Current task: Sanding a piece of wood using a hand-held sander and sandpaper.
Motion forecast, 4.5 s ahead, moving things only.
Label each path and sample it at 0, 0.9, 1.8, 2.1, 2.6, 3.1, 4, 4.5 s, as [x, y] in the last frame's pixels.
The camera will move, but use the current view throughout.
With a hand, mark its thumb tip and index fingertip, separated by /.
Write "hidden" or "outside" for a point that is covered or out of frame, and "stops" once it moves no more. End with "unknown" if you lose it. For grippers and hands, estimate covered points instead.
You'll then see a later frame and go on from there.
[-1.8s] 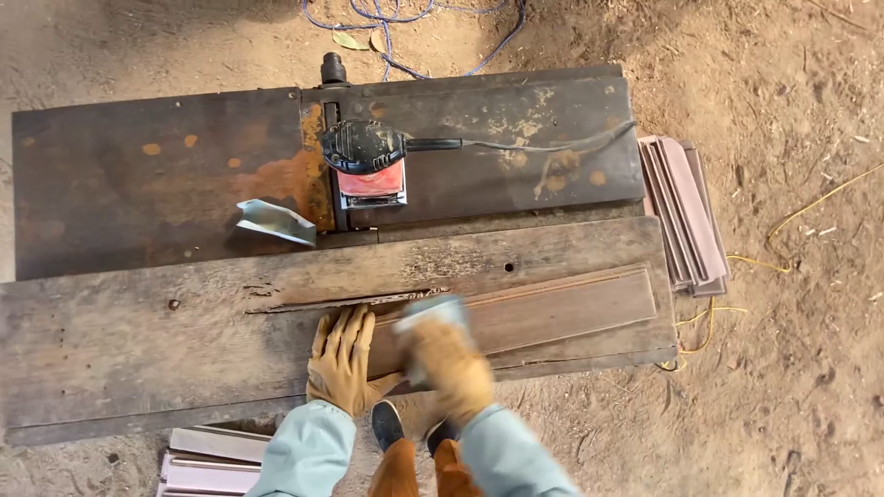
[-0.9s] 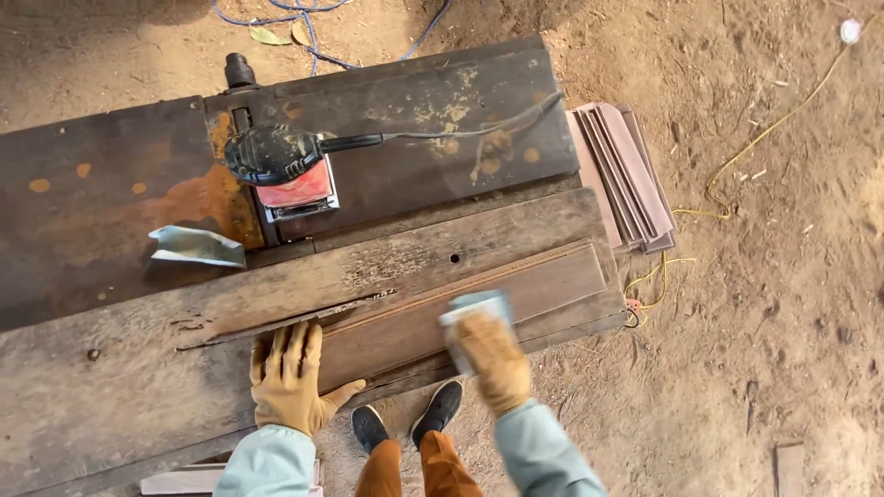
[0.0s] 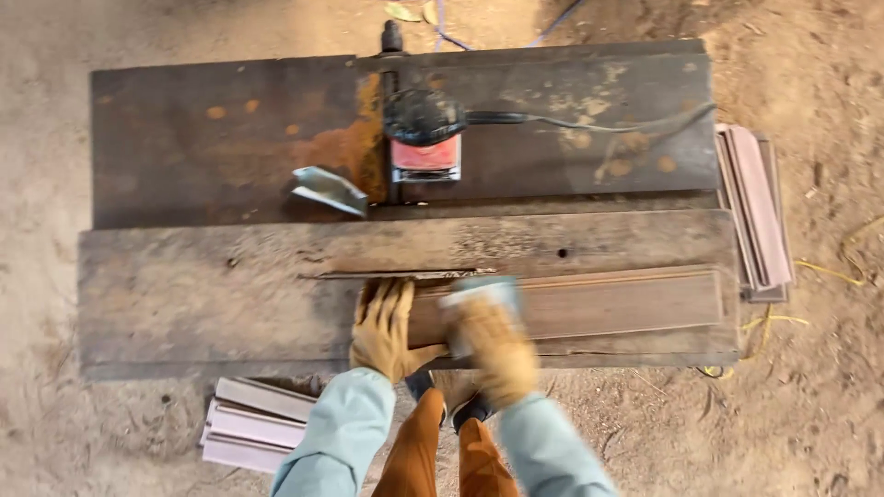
brown grooved wooden plank: [547, 308] [535, 320] [517, 328] [528, 347] [559, 330] [554, 325] [563, 334] [565, 343]
folded blue-white sandpaper: [481, 300] [478, 316] [656, 289] [620, 278] [498, 300] [512, 289] [443, 298] [439, 296]
left hand: [438, 339]/[404, 281] [389, 355]/[375, 329] [406, 354]/[374, 350] [472, 334]/[411, 341] [475, 329]/[431, 330] [474, 327]/[434, 335] [495, 335]/[454, 349] [497, 325]/[457, 348]
right hand: [492, 330]/[487, 302] [526, 358]/[504, 319] [658, 332]/[638, 300] [634, 315]/[607, 298] [529, 321]/[496, 310] [544, 301]/[512, 296] [471, 302]/[450, 298] [463, 300]/[440, 297]

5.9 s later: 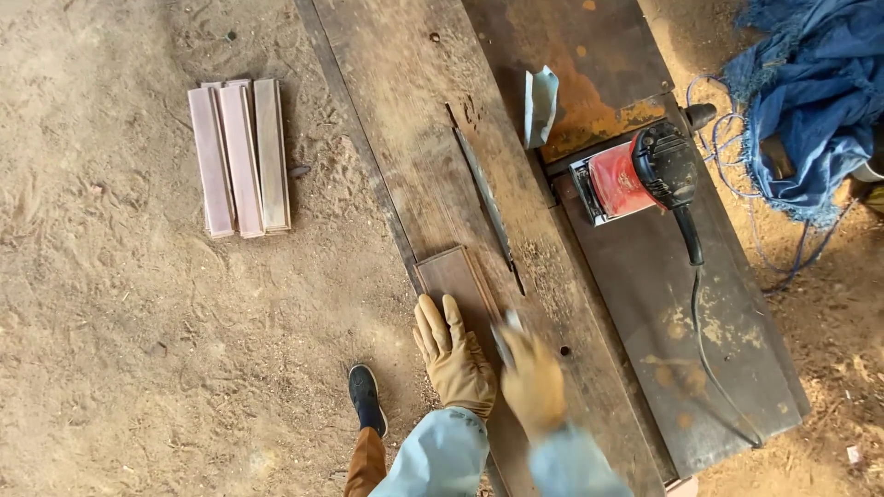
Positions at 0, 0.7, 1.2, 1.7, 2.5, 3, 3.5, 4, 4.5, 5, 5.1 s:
brown grooved wooden plank: [497, 409] [507, 404] [511, 408] [510, 400] [522, 398] [519, 404] [496, 404] [522, 386] [485, 326] [485, 311] [485, 312]
folded blue-white sandpaper: [508, 334] [553, 426] [536, 387] [509, 335] [568, 437] [539, 371] [484, 246] outside outside [516, 333] [530, 361]
left hand: [468, 333]/[446, 296] [476, 333]/[451, 296] [475, 333]/[451, 295] [481, 326]/[451, 293] [494, 320]/[476, 285] [487, 327]/[468, 290] [484, 325]/[463, 292] [487, 310]/[467, 275] stops
right hand: [514, 356]/[504, 326] [552, 440]/[540, 398] [529, 422]/[530, 377] [518, 376]/[512, 340] [573, 470]/[564, 427] [541, 401]/[535, 371] [488, 261]/[482, 246] outside outside [522, 365]/[519, 340] [535, 397]/[531, 362]

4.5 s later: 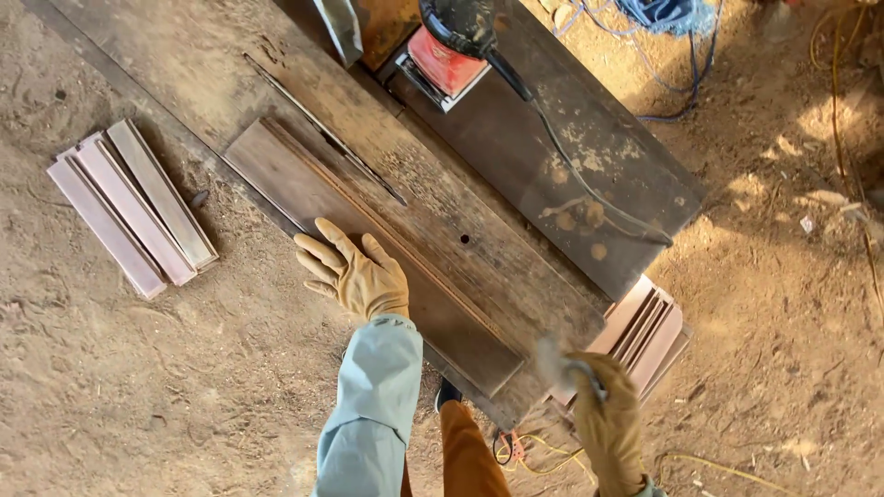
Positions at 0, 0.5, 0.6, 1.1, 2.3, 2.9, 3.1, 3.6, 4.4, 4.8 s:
brown grooved wooden plank: [373, 255] [362, 241] [362, 242] [364, 245] [367, 247] [362, 233] [370, 229] [396, 240] [398, 249] [406, 251]
folded blue-white sandpaper: [564, 366] [418, 250] [440, 269] [443, 268] [499, 340] [490, 343] [581, 430] [540, 331] [552, 359] [563, 369]
left hand: [365, 234]/[318, 218] [363, 233]/[321, 214] [363, 234]/[322, 214] [362, 235]/[322, 214] [357, 236]/[318, 217] [345, 231]/[304, 197] [362, 248]/[349, 173] [396, 282]/[430, 224] stops
right hand: [559, 374]/[550, 369] [436, 277]/[423, 256] [459, 299]/[440, 270] [462, 304]/[442, 271] [507, 362]/[487, 331] [489, 367]/[489, 346] [573, 451]/[578, 422] [525, 341]/[530, 319] [513, 350]/[516, 326] [560, 380]/[554, 367]

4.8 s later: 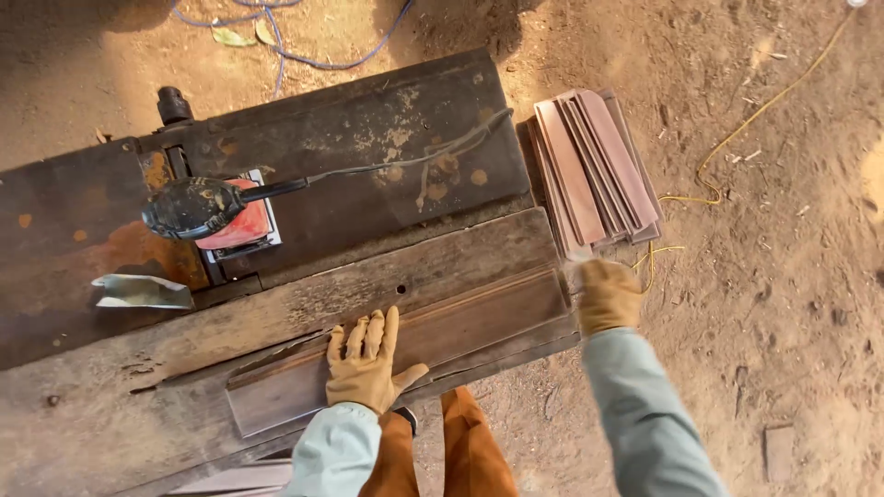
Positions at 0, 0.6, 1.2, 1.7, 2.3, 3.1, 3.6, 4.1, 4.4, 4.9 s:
brown grooved wooden plank: [403, 348] [392, 368] [386, 360] [386, 375] [388, 370] [446, 341] [461, 323] stops
folded blue-white sandpaper: [577, 268] [522, 315] [528, 267] [545, 310] [525, 269] [602, 337] [501, 326] [534, 303] stops
left hand: [426, 370]/[392, 310] [406, 400]/[375, 330] [420, 390]/[411, 326] [421, 389]/[411, 326] [425, 389]/[413, 326] [481, 359]/[466, 296] [434, 332]/[433, 296] [430, 334]/[429, 298] stops
right hand: [585, 277]/[572, 274] [514, 331]/[509, 315] [525, 288]/[524, 265] [538, 319]/[535, 290] [529, 295]/[524, 267] [597, 352]/[599, 331] [499, 345]/[487, 329] [528, 329]/[512, 323] [527, 328]/[521, 318] [543, 336]/[526, 324]

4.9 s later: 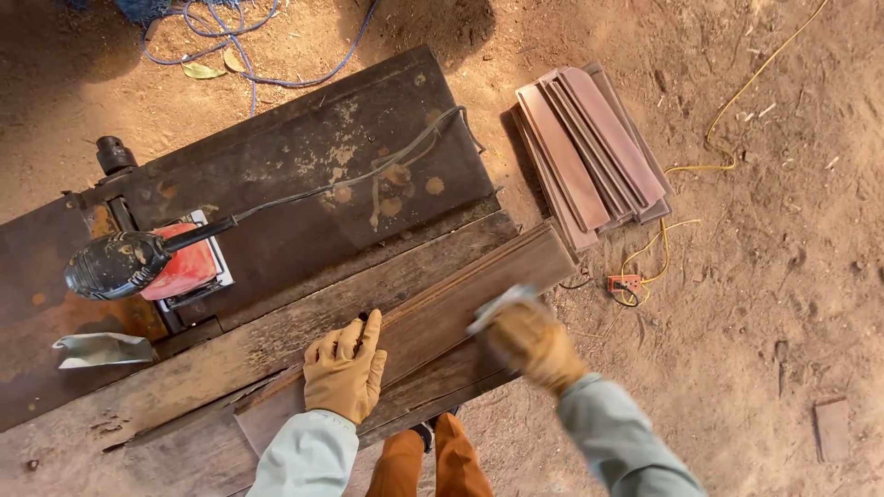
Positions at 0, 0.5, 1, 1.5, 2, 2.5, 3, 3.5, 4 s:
brown grooved wooden plank: [412, 334] [409, 336] [412, 335] [409, 333] [407, 338] [408, 334] [416, 334] [450, 325] [415, 357]
folded blue-white sandpaper: [503, 308] [585, 270] [514, 313] [494, 314] [497, 312] [527, 288] [506, 309] [469, 350] [461, 376]
left hand: [383, 354]/[377, 315] [381, 354]/[375, 316] [381, 352]/[375, 313] [383, 349]/[378, 311] [382, 351]/[378, 312] [380, 352]/[375, 314] [377, 353]/[373, 315] [370, 344]/[390, 320] [370, 408]/[349, 350]
right hand: [518, 336]/[497, 325] [562, 296]/[564, 290] [492, 340]/[490, 331] [476, 344]/[467, 338] [489, 336]/[478, 330] [522, 309]/[503, 309] [474, 337]/[466, 336] [428, 375]/[424, 371] [455, 396]/[445, 365]

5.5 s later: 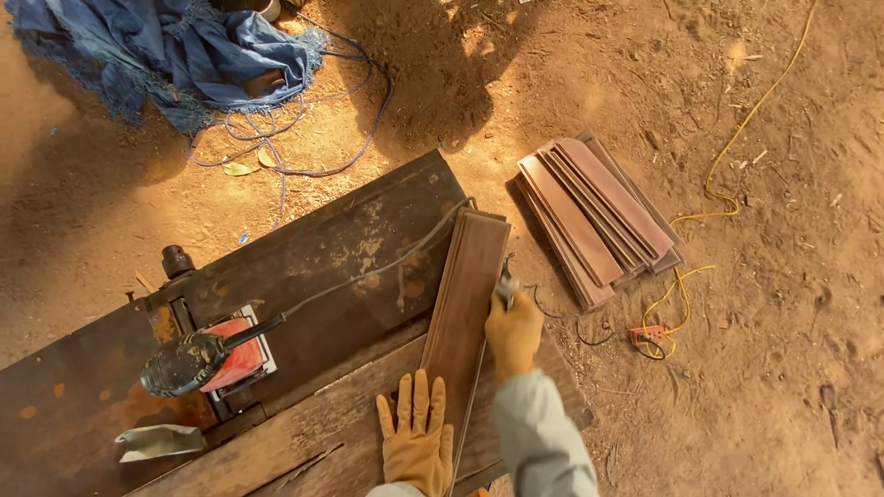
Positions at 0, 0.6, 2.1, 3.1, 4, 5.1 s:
brown grooved wooden plank: [456, 352] [452, 341] [441, 356] [437, 367] [442, 367] [455, 390]
folded blue-white sandpaper: [507, 290] [515, 229] [475, 376] [448, 468] [482, 374] [520, 252]
left hand: [448, 424]/[435, 381] [445, 419]/[433, 374] [425, 411]/[420, 371] [423, 412]/[417, 378] [431, 422]/[425, 376] [455, 472]/[431, 405]
right hand: [495, 291]/[499, 283] [506, 234]/[508, 231] [461, 393]/[465, 378] outside/[445, 482] [472, 386]/[477, 370] [532, 279]/[511, 262]

